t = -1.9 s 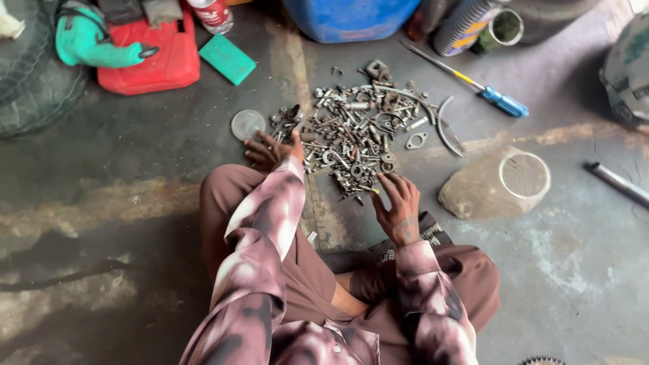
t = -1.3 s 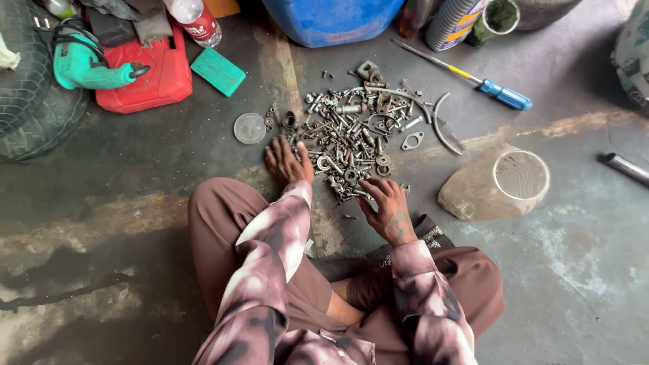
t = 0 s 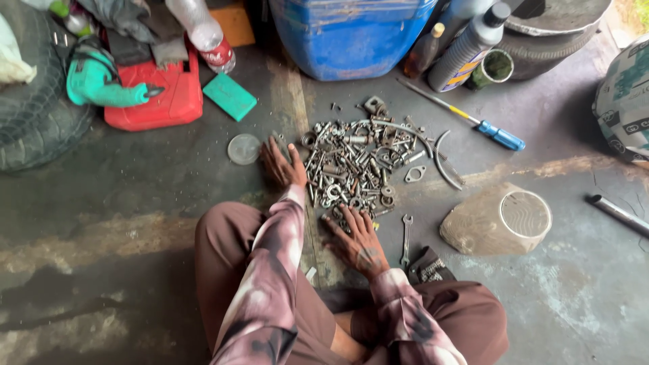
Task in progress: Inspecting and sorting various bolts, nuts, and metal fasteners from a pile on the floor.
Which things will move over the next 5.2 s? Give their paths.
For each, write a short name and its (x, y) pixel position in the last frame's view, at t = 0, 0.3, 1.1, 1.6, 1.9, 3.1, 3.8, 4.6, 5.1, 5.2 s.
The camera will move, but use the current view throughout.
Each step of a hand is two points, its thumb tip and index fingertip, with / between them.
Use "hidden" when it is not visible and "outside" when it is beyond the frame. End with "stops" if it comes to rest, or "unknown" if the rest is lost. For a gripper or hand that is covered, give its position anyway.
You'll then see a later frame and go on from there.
pile of mixed metal fasteners: (353, 164) (353, 162) (358, 149) (373, 151) stops
left hand: (292, 145)/(270, 136) (295, 141)/(277, 130) (334, 162)/(313, 150) (297, 157)/(293, 151) (307, 164)/(303, 157) (376, 192)/(379, 187) (381, 193)/(380, 190) (379, 197)/(375, 194) (385, 202)/(379, 197) (386, 203)/(380, 198)
right hand: (328, 244)/(328, 217) (330, 233)/(342, 200) (349, 199)/(371, 175) (398, 236)/(407, 219) (388, 237)/(397, 221) (392, 205)/(396, 196) (405, 206)/(398, 199) (505, 225)/(505, 220) (403, 225)/(400, 189) (399, 227)/(398, 190)

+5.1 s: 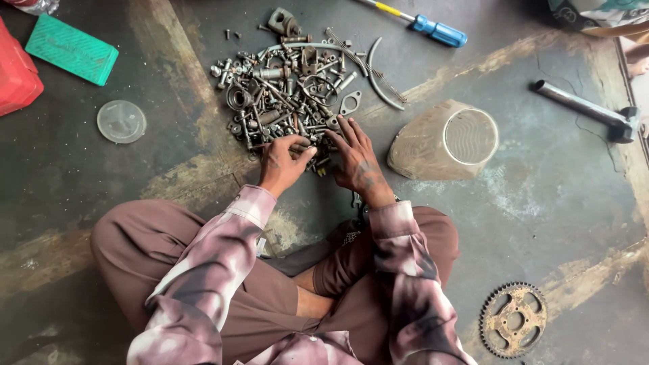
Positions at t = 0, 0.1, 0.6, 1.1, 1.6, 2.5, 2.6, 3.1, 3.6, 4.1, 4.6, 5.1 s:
large flat washer: (333, 122) (333, 122) (334, 137) (335, 138) (344, 137) (311, 151) (311, 151) (315, 152) (312, 150) (318, 167) (325, 186) (324, 182)
thick metal ring: hidden hidden hidden hidden hidden hidden hidden hidden (340, 142) (320, 181) (317, 194) (319, 182)
left hand: (315, 149)/(307, 144) (315, 150)/(308, 146) (317, 151)/(309, 148) (316, 154)/(310, 148) (314, 155)/(310, 149) (312, 153)/(314, 143) (312, 153)/(314, 143) (316, 159)/(318, 143) (316, 155)/(317, 147) (314, 166)/(324, 171) (309, 173)/(325, 178) (308, 169)/(327, 174)
right hand: (340, 168)/(327, 130) (336, 172)/(326, 132) (333, 157)/(338, 144) (343, 145)/(339, 123) (348, 137)/(347, 127) (338, 154)/(336, 136) (339, 153)/(335, 139) (334, 149)/(335, 141) (339, 144)/(347, 140) (319, 190)/(325, 176) (334, 194)/(337, 184) (324, 201)/(313, 186)

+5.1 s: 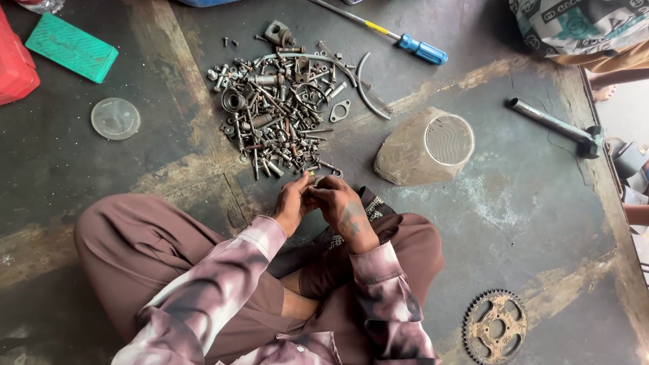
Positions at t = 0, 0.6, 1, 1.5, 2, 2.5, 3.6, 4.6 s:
left hand: (304, 173)/(322, 179) (303, 172)/(321, 176) (305, 172)/(323, 177) (306, 172)/(323, 178) (308, 172)/(324, 181) (307, 173)/(325, 179) (310, 174)/(326, 182) (323, 184)/(328, 178)
right hand: (320, 203)/(310, 189) (319, 200)/(316, 189) (355, 179)/(346, 177) (379, 172)/(384, 161) (441, 161)/(452, 152) (352, 191)/(353, 173) (422, 154)/(451, 151) (324, 199)/(329, 177)

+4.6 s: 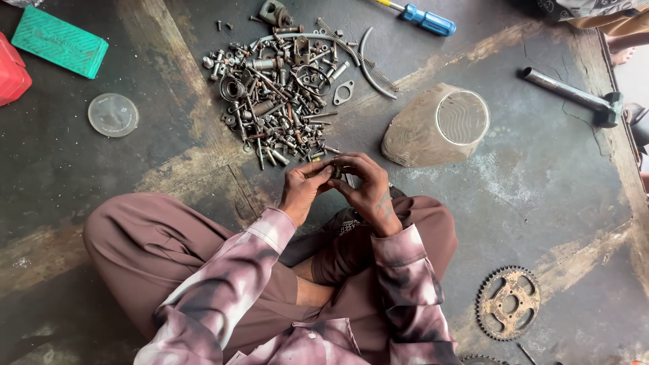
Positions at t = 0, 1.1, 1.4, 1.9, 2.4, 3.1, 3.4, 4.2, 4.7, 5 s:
thick metal ring: (334, 171) (454, 129) hidden hidden hidden hidden hidden hidden hidden hidden
small yellow piece: (315, 159) (315, 159) (315, 159) (315, 159) hidden hidden hidden hidden (312, 172) (315, 171)
short silver bolt: hidden hidden hidden hidden hidden hidden hidden (300, 164) (308, 158) (312, 156)
small steel wrench: (349, 180) (349, 180) (349, 180) hidden hidden hidden (336, 192) (339, 194) stops
left hand: (329, 168)/(335, 160) (332, 173)/(331, 172) (328, 172)/(327, 169) (311, 168)/(305, 147) (313, 172)/(310, 154) (316, 174)/(315, 157) (314, 164)/(311, 151) (297, 143)/(310, 152) (301, 145)/(327, 140) (303, 145)/(329, 139)
right hand: (331, 183)/(336, 161) (435, 135)/(444, 134) (446, 136)/(453, 131) (335, 160)/(337, 137) (323, 172)/(324, 150) (322, 169)/(327, 156) (323, 168)/(327, 154) (306, 182)/(305, 158) (337, 161)/(341, 150) (323, 183)/(312, 162)

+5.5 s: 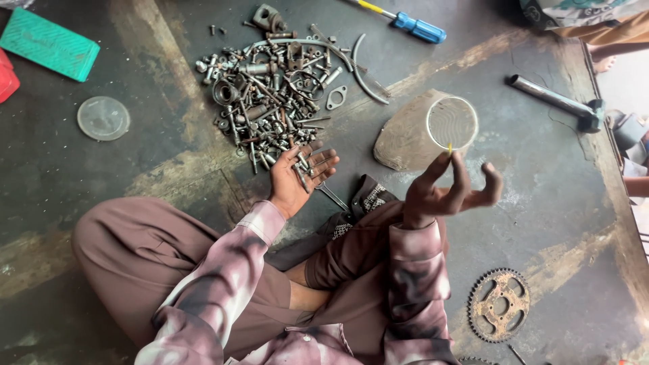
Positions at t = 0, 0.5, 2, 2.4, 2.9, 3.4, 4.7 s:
short silver bolt: (303, 162) (310, 164) (309, 167) (310, 166) (313, 169) (322, 179) (451, 150)
long steel bolt: (300, 177) (307, 179) (308, 182) (308, 182) (310, 185) (315, 186) (309, 187)
thin dark screw: (307, 172) (315, 174) (446, 141) hidden hidden hidden hidden
left hand: (293, 147)/(320, 143) (300, 147)/(329, 148) (299, 147)/(328, 150) (300, 148)/(328, 150) (303, 148)/(333, 153) (308, 151)/(338, 160) (296, 149)/(324, 152)
right hand: (449, 155)/(457, 157) (341, 169)/(341, 155) (447, 146)/(462, 136) (448, 149)/(464, 149) (404, 149)/(410, 148) (325, 196)/(315, 166) (436, 144)/(466, 143)

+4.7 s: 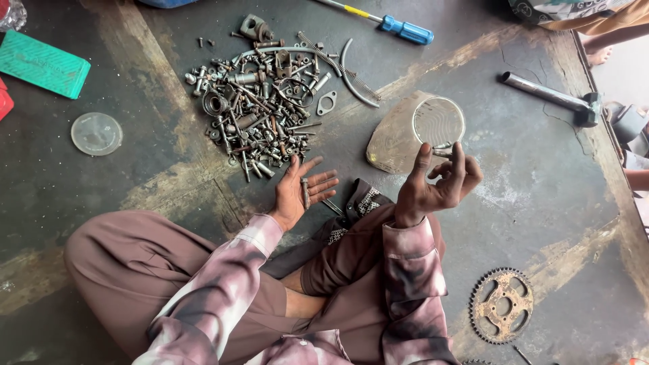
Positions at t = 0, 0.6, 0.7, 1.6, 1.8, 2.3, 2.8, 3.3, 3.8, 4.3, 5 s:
long steel bolt: (305, 194) (304, 192) (302, 191) (458, 150) hidden hidden hidden hidden hidden hidden hidden
left hand: (290, 156)/(320, 158) (292, 157)/(318, 161) (291, 155)/(314, 160) (280, 159)/(283, 171) (319, 220)/(306, 213) (334, 246)/(308, 224) (350, 204)/(332, 185) (310, 193)/(304, 182) (296, 184)/(297, 178) (290, 187)/(296, 182) (292, 185)/(289, 178)
right hand: (427, 147)/(457, 145) (416, 142)/(458, 143) (410, 148)/(446, 148) (452, 152)/(470, 154) (438, 169)/(468, 161) (381, 192)/(383, 182) (374, 165)/(379, 154) (326, 203)/(333, 176) (364, 179)/(343, 161) (305, 186)/(299, 181) (304, 168)/(304, 160)

